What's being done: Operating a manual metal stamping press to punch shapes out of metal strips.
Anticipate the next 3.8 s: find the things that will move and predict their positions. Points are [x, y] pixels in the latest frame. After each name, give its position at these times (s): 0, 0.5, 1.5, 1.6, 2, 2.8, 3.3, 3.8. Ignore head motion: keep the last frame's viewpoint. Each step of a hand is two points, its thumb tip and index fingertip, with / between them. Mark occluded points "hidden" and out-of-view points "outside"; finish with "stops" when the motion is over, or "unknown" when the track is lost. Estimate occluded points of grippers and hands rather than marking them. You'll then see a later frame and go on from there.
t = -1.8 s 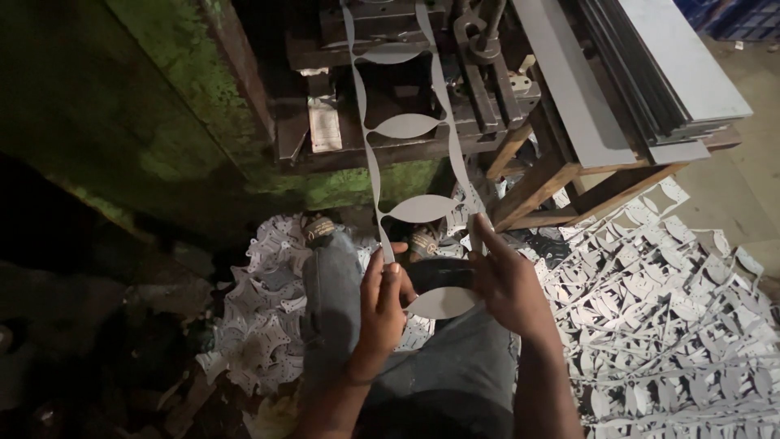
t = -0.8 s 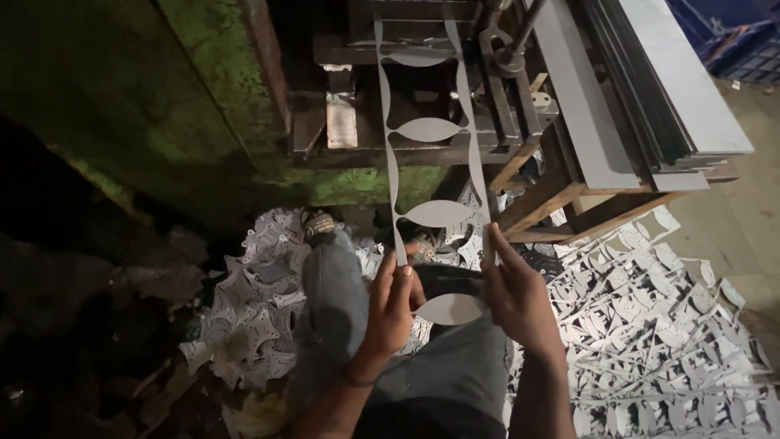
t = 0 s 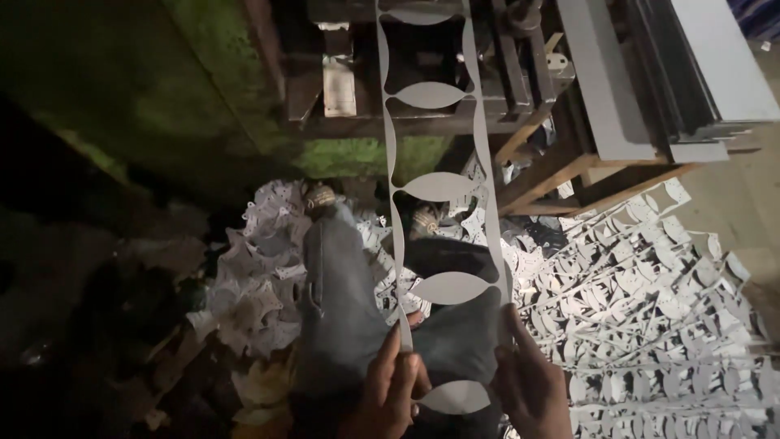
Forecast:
punched metal strip with leaf-shaped rungs: [436, 187] [437, 198] [441, 203] [443, 202] [437, 202] [540, 245] [551, 312] outside
left hand: [409, 351]/[412, 315] [421, 381]/[413, 362] [422, 383]/[418, 366] [422, 386]/[420, 354] [419, 372]/[410, 349] [448, 372]/[455, 361] [444, 375]/[449, 359] [430, 369]/[439, 350]
right hand: [500, 358]/[509, 311] [506, 364]/[516, 317] [513, 368]/[525, 321] [514, 366]/[526, 318] [516, 236]/[493, 210] [629, 333]/[629, 312] outside outside

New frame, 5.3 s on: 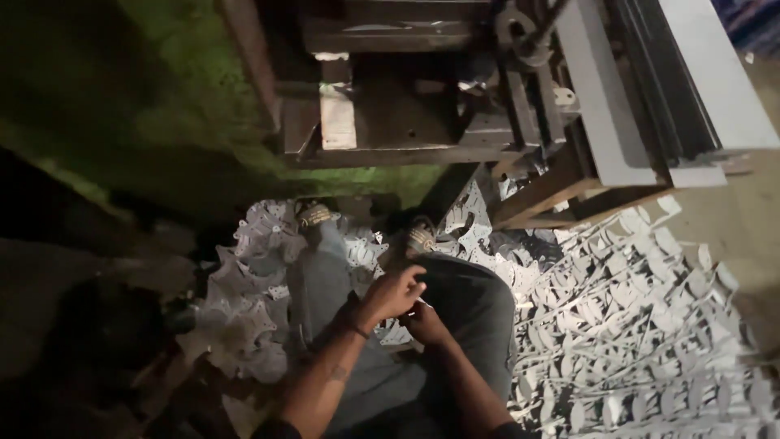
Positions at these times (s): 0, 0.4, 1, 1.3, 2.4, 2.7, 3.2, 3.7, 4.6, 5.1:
left hand: [422, 283]/[419, 269] [449, 296]/[449, 278] [424, 300]/[423, 281] [426, 302]/[424, 283] [426, 303]/[424, 284] [426, 303]/[423, 284] [426, 303]/[423, 285] [426, 304]/[423, 285] [406, 31]/[419, 78] [409, 16]/[421, 53]
right hand: [399, 319]/[397, 316] [414, 296]/[403, 289] [403, 318]/[400, 309] [402, 315]/[399, 307] [407, 316]/[401, 307] [405, 317]/[401, 308] [405, 316]/[402, 307] [405, 315]/[400, 305] [385, 304]/[385, 301] [382, 304]/[380, 301]

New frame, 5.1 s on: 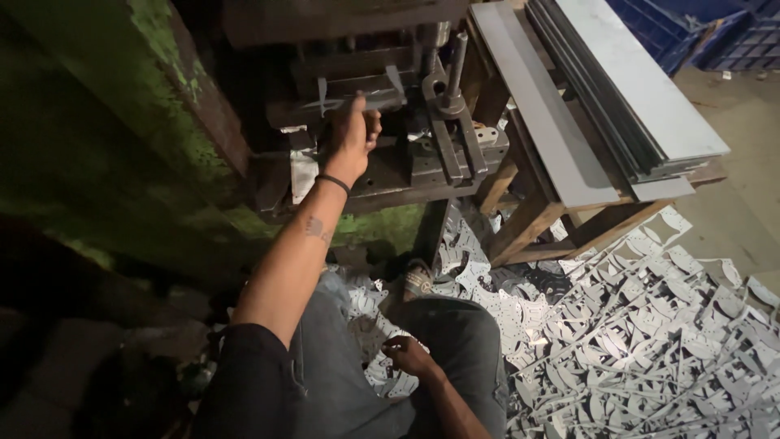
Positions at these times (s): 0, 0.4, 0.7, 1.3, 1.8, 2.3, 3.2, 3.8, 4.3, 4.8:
punched metal strip with leaf-shaped rungs: [362, 93] [365, 115] [365, 115] [359, 113] [378, 180] [386, 185] [381, 201] [402, 213] [419, 221] [426, 214]
left hand: [360, 94]/[376, 120] [378, 166]/[391, 186] [377, 167]/[387, 182] [374, 153]/[389, 176] [395, 255]/[411, 275] [401, 260]/[420, 282] [412, 343]/[428, 364] [435, 351]/[455, 367] [456, 366]/[468, 375] [412, 325]/[439, 329]
right hand: [383, 349]/[383, 347] [388, 347]/[390, 346] [383, 339]/[384, 337] [384, 345]/[385, 345] [400, 354]/[394, 350] [403, 357]/[399, 356] [445, 369]/[429, 357] [466, 313]/[443, 306] [471, 289]/[478, 253] [480, 283]/[491, 237]

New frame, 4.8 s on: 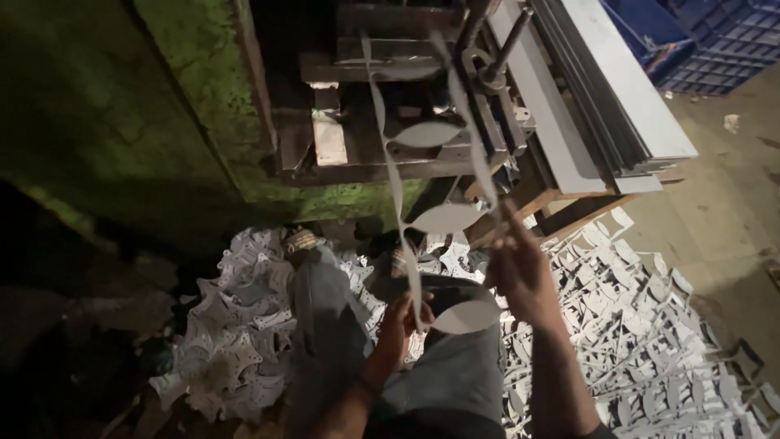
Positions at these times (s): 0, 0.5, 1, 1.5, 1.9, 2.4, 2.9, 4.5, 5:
punched metal strip with leaf-shaped rungs: [436, 180] [420, 214] [425, 226] [425, 229] [426, 228] [431, 226] [448, 213] hidden hidden
left hand: [405, 294]/[430, 298] [392, 291]/[413, 299] [397, 297]/[421, 303] [396, 298]/[422, 304] [397, 297]/[423, 305] [403, 299]/[425, 304] [402, 297]/[425, 304] [448, 336]/[478, 348] [433, 336]/[455, 343]
right hand: [496, 246]/[506, 204] [489, 340]/[495, 293] [494, 348]/[498, 299] [499, 353]/[499, 301] [501, 354]/[503, 303] [506, 346]/[513, 301] [544, 337]/[532, 305] unknown

